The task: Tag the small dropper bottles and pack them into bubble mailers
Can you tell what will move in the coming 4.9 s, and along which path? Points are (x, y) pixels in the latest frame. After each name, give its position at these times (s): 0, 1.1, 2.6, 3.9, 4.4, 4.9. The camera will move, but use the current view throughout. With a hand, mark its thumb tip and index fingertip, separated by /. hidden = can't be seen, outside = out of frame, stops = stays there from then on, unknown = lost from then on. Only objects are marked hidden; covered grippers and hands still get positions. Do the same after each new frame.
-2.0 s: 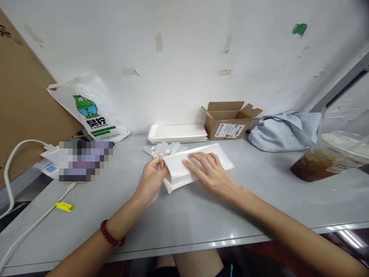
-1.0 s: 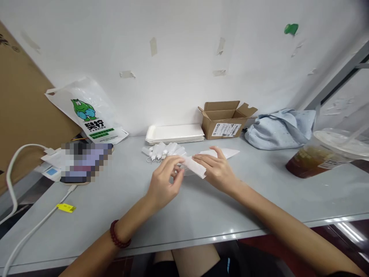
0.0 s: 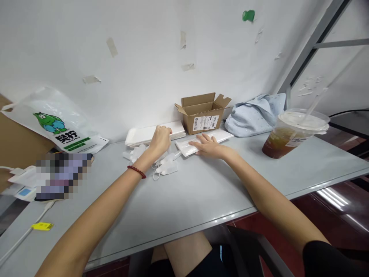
white bubble mailer: (155, 133) (155, 144) (190, 143) (189, 145) (192, 144) (190, 147)
small translucent dropper bottle: hidden hidden (167, 162) (167, 162) (167, 162) (157, 161)
left hand: (169, 138)/(174, 137) (157, 162)/(165, 159) (156, 170)/(157, 170) (153, 159)/(156, 158) (156, 166)/(155, 170) (148, 160)/(149, 164)
right hand: (196, 152)/(190, 143) (185, 148)/(175, 139) (185, 150)/(181, 137) (185, 150)/(181, 139) (187, 148)/(182, 138) (185, 152)/(180, 144)

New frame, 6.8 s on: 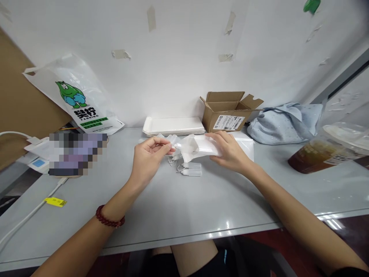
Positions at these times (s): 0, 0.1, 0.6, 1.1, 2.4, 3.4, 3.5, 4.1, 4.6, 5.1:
white bubble mailer: (218, 147) (218, 147) (217, 145) (217, 152) (225, 146) (219, 152) (218, 152) (210, 162) (204, 157) (219, 151)
small translucent dropper bottle: (193, 165) (193, 165) (193, 165) (193, 165) (188, 168) (191, 154) hidden hidden hidden hidden
left hand: (172, 144)/(170, 144) (172, 144)/(171, 144) (178, 149)/(177, 148) (182, 156)/(188, 159) (182, 163)/(181, 167) (185, 158)/(186, 156) (180, 153)/(179, 151) (192, 164)/(184, 167) (182, 148)/(181, 158) (186, 155)/(188, 148)
right hand: (212, 154)/(205, 137) (212, 155)/(204, 138) (212, 153)/(206, 137) (207, 157)/(198, 145) (214, 150)/(208, 134) (207, 157)/(200, 144) (207, 156)/(201, 143) (199, 170)/(190, 155) (210, 157)/(193, 148) (212, 151)/(197, 147)

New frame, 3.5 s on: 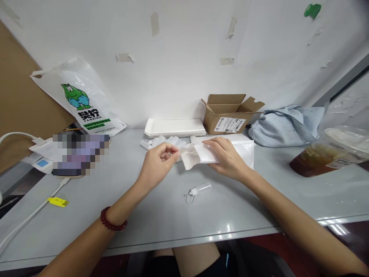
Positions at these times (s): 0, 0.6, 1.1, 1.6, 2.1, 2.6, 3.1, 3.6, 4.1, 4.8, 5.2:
white bubble mailer: (223, 139) (223, 139) (223, 139) (223, 139) (223, 139) (223, 139) (223, 139) (223, 139) (223, 139) (231, 143) (230, 142)
white bubble mailer: (219, 154) (211, 165) (206, 159) (221, 154) (245, 160) (233, 164) (234, 164) (236, 164) (240, 165) stops
left hand: (182, 155)/(180, 153) (193, 167)/(185, 169) (184, 150)/(182, 160) (187, 157)/(190, 150) (197, 163)/(197, 154) (205, 178)/(207, 171) (210, 174)/(210, 168) (216, 176)/(215, 183) (209, 172)/(207, 183) (206, 143)/(205, 142) (195, 146)/(197, 144)
right hand: (208, 158)/(202, 145) (200, 172)/(191, 157) (211, 159)/(194, 150) (213, 153)/(198, 149) (217, 146)/(209, 147) (208, 155)/(203, 152) (208, 154)/(204, 149) (208, 154)/(205, 151) (208, 147)/(207, 146) (211, 146)/(209, 141) (211, 145)/(210, 141)

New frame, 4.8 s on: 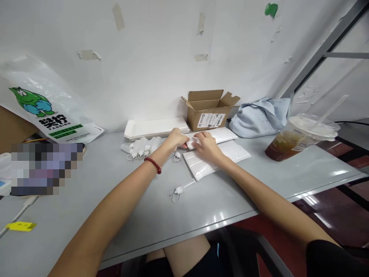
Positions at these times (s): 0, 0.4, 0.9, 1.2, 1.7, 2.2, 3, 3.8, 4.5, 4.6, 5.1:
white bubble mailer: (157, 127) (157, 127) (157, 127) (157, 127) (157, 127) (159, 125) (187, 145) (198, 148) (210, 143) (209, 143) (205, 144)
small translucent dropper bottle: (185, 187) (185, 187) (185, 187) (185, 187) (185, 187) (185, 187) (185, 187) (185, 187) (180, 158) (168, 148) hidden
left hand: (189, 140)/(189, 140) (179, 144)/(181, 142) (203, 174)/(201, 169) (202, 170)/(198, 167) (152, 132)/(155, 131) (146, 123)/(150, 124) (157, 144)/(159, 143) (167, 147)/(169, 156) (175, 165)/(174, 166) (167, 152)/(166, 153) (160, 149)/(161, 146)
right hand: (194, 142)/(193, 137) (195, 141)/(193, 138) (197, 141)/(194, 139) (196, 142)/(194, 139) (194, 141)/(191, 138) (194, 140)/(191, 138) (194, 148)/(179, 137) (185, 158)/(182, 141) (192, 148)/(191, 131) (191, 149)/(190, 132) (190, 150)/(188, 135)

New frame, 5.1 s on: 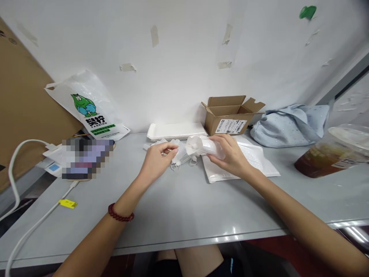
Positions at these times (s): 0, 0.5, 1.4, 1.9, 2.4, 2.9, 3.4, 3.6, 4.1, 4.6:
white bubble mailer: (225, 151) (229, 154) (225, 153) (236, 144) (233, 148) (227, 149) (227, 154) (224, 153) (228, 154) (226, 157)
small translucent dropper bottle: (180, 157) (180, 154) (197, 157) hidden hidden hidden hidden hidden hidden hidden
small translucent dropper bottle: hidden hidden hidden (192, 158) (195, 153) (189, 144) (191, 154) (189, 154) (197, 158) hidden
left hand: (180, 151)/(180, 148) (178, 159)/(173, 161) (192, 159)/(199, 154) (191, 165)/(193, 166) (185, 148)/(186, 150) (183, 147)/(185, 149) (188, 152)/(188, 166) (185, 151)/(184, 163) (195, 160)/(196, 168) (197, 162)/(201, 168)
right hand: (209, 155)/(208, 140) (212, 159)/(207, 139) (210, 162)/(203, 145) (223, 145)/(222, 130) (218, 152)/(215, 136) (213, 155)/(210, 138) (207, 161)/(204, 146) (206, 161)/(204, 147) (209, 160)/(205, 146) (208, 164)/(203, 152)

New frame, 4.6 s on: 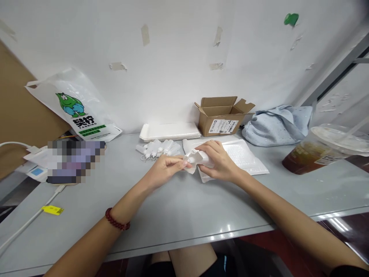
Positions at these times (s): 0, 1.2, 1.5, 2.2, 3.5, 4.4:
white bubble mailer: (218, 157) (213, 164) (200, 157) (201, 160) (216, 154) (214, 143)
left hand: (189, 162)/(194, 168) (196, 168)/(192, 168) (184, 157)/(181, 154) (183, 157)/(185, 154) (184, 159)/(190, 155) (192, 157)/(194, 150)
right hand: (201, 164)/(195, 152) (198, 177)/(187, 157) (201, 163)/(191, 144) (207, 162)/(188, 152) (205, 155)/(193, 154) (208, 153)/(204, 145)

